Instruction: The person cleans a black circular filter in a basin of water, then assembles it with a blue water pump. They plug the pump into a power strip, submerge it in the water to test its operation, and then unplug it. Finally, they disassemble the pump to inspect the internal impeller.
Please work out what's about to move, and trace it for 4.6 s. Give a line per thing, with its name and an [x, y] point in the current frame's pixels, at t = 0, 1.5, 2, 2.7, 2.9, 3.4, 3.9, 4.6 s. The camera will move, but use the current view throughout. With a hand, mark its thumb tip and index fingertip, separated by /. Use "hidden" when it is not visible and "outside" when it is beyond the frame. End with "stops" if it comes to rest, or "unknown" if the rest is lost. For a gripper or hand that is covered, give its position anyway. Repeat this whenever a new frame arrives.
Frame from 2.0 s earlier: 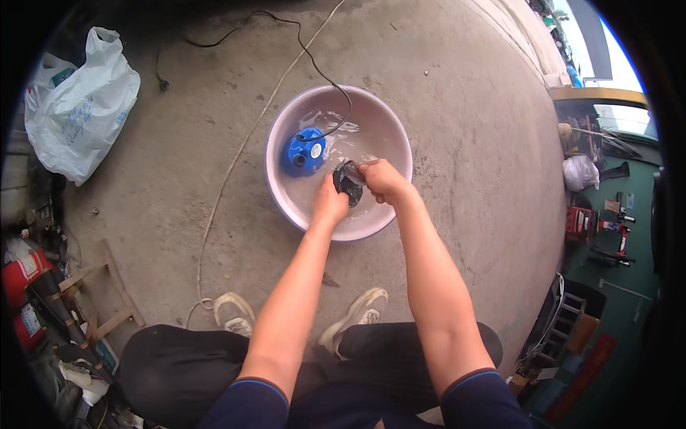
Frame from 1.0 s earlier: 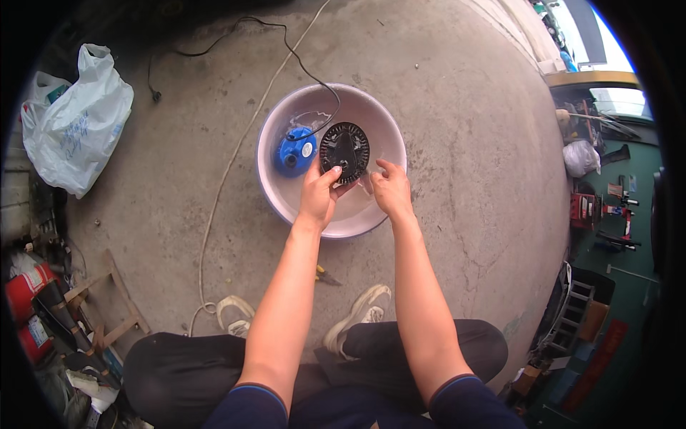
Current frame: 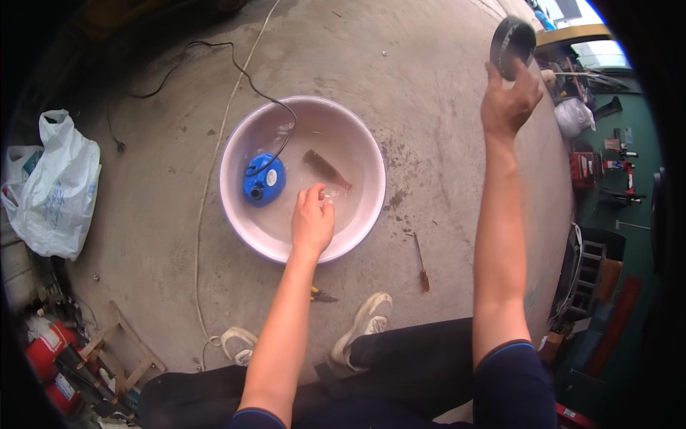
black round filter cover: [512, 47] [349, 172] [314, 198] [319, 196] [318, 200] [332, 182] [331, 185] [318, 186]
brown scrub brush: [325, 168] [325, 168] [325, 168] [329, 176] [325, 185] [365, 145] [364, 145] [351, 144]
left hand: [328, 202]/[322, 188] [313, 173]/[334, 162] [306, 191]/[308, 189] [315, 190]/[310, 191] [313, 193]/[304, 193] [311, 180]/[318, 176] [297, 185]/[314, 166] [273, 177]/[310, 152]
right hand: [486, 64]/[505, 58] [385, 188]/[356, 169] [342, 168]/[352, 150] [323, 198]/[329, 175] [323, 201]/[329, 178] [362, 159]/[370, 144] [372, 157]/[361, 153] [356, 166]/[357, 148]

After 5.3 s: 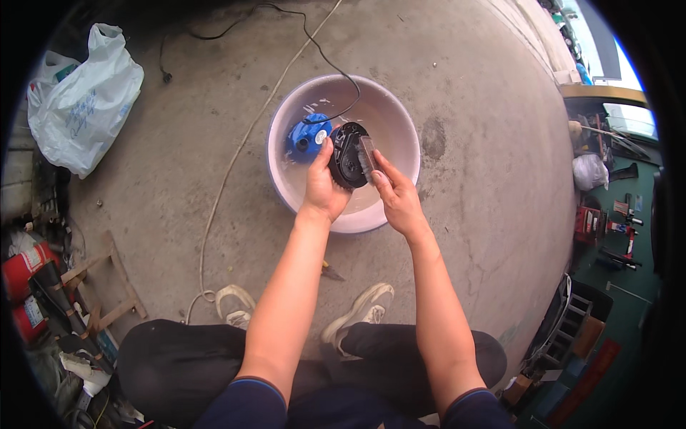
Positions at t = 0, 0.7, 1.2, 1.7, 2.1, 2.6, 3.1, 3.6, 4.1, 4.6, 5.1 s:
black round filter cover: [349, 154] [338, 177] [352, 170] [373, 147] [366, 142] [358, 156] [364, 151] [361, 152] [369, 157] [376, 157] [397, 150]
brown scrub brush: [367, 157] [389, 154] [409, 155] [421, 132] [360, 133] [362, 157] [384, 140] [373, 163] [445, 139] [436, 136] [443, 135]
left hand: [326, 137]/[347, 128] [356, 178]/[355, 159] [367, 172]/[366, 147] [337, 125]/[378, 124] [336, 129]/[360, 127] [342, 134]/[369, 135] [337, 136]/[364, 124] [338, 133]/[364, 130] [331, 128]/[385, 125] [343, 128]/[397, 128] [415, 177]/[382, 115]
right hand: [377, 173]/[380, 156] [391, 163]/[398, 161] [408, 166]/[417, 162] [418, 154]/[419, 147] [356, 165]/[363, 139] [378, 175]/[382, 153] [386, 167]/[396, 142] [376, 179]/[385, 157] [442, 153]/[447, 147] [436, 155]/[434, 151] [442, 156]/[442, 148]

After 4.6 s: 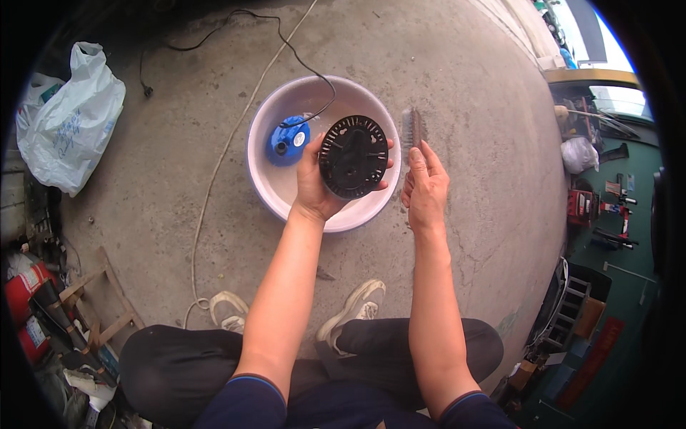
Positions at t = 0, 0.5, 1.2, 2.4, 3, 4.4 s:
black round filter cover: [353, 157] [375, 148] [394, 145] [344, 146] [323, 160] [391, 130]
brown scrub brush: [413, 131] [420, 129] [435, 127] [426, 102] [418, 146] [393, 222]
left hand: [318, 130]/[373, 126] [395, 173]/[358, 114] [405, 194]/[366, 106] [356, 167]/[329, 127] [329, 181]/[313, 161] [302, 152]/[275, 123]
right hand: [415, 149]/[414, 146] [421, 150]/[421, 142] [436, 140]/[410, 140] [404, 131]/[414, 124] [412, 155]/[419, 158] [423, 125]/[394, 110]

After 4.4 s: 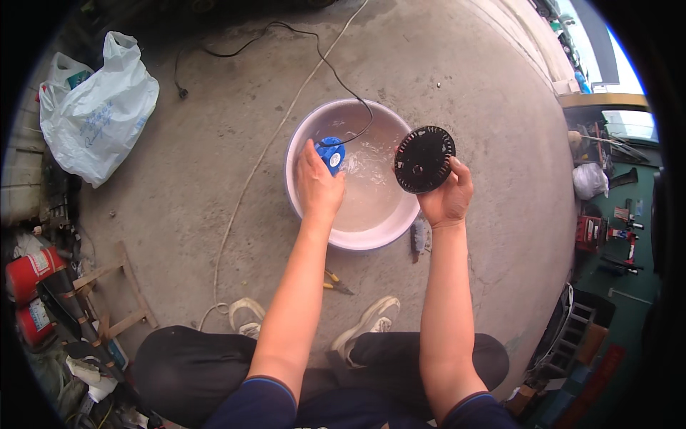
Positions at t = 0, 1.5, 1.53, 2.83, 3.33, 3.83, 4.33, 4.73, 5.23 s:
black round filter cover: [424, 160] [409, 171] [408, 170] [436, 156] [442, 159] [459, 161] [458, 171] [440, 215] [443, 208]
blue water pump: [328, 157] [365, 158] [365, 158] [367, 158] [361, 161] [386, 174] [366, 165] [355, 174] [351, 177]
left hand: [337, 170]/[313, 141] [335, 150]/[360, 139] [337, 150]/[361, 140] [328, 151]/[364, 137] [333, 152]/[358, 139] [392, 181]/[354, 130] [371, 186]/[355, 147] [354, 192]/[347, 158] [343, 191]/[338, 159]
right hand: [454, 157]/[428, 141] [408, 157]/[419, 140] [405, 160]/[419, 138] [401, 173]/[455, 132] [422, 171]/[461, 134] [454, 169]/[476, 140] [451, 175]/[475, 159] [431, 217]/[457, 208] [430, 213]/[459, 201]

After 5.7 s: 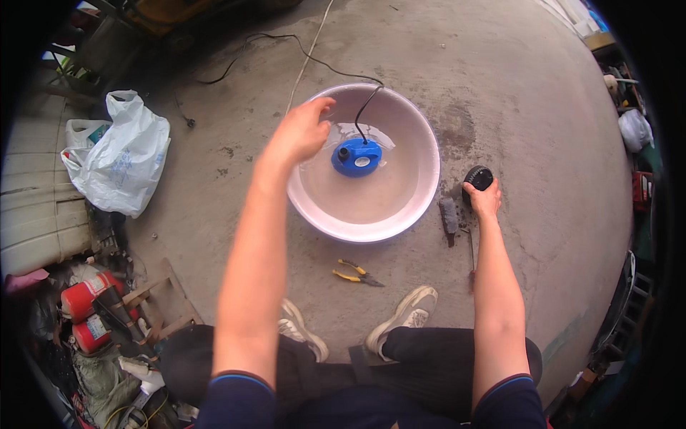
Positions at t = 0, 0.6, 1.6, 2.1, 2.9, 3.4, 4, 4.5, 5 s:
black power plug with cord: [190, 122] [190, 122] [261, 170] [233, 188] [273, 268] [277, 285] [273, 281] [273, 292] [271, 295]
white power strip: hidden hidden [133, 357] [133, 357] [233, 322] [246, 313] [247, 308] [244, 320] [246, 313]
left hand: [321, 127]/[331, 105] [169, 133]/[176, 112] [220, 237]/[229, 218] [220, 381]/[210, 380] [248, 323]/[242, 317] [267, 312]/[250, 305] stops
right hand: [465, 185]/[498, 179] [502, 125]/[499, 111] [229, 207]/[228, 189] [210, 230]/[215, 225] [260, 295]/[264, 286] [269, 302]/[278, 297] [271, 294]/[278, 291] [271, 299]/[277, 294] [267, 300]/[280, 295]

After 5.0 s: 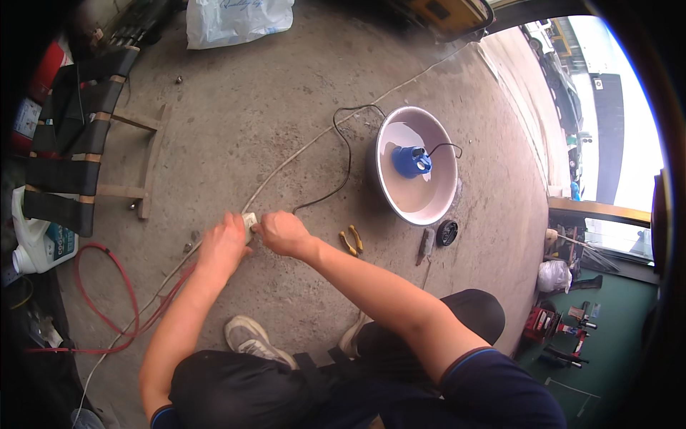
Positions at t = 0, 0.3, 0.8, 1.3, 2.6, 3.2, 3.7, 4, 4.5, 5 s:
left hand: [245, 246]/[235, 227] [240, 240]/[238, 218] [244, 240]/[248, 219] [248, 232]/[247, 221] [229, 235]/[224, 233] [234, 232]/[231, 232] [237, 229]/[234, 228] [236, 230]/[233, 228] [283, 222]/[279, 203] [383, 200]/[373, 198]
right hand: [255, 228]/[267, 231] [252, 224]/[263, 227] [251, 230]/[256, 227] [299, 227]/[300, 222] [417, 172]/[422, 172] [415, 171]/[419, 172] stops

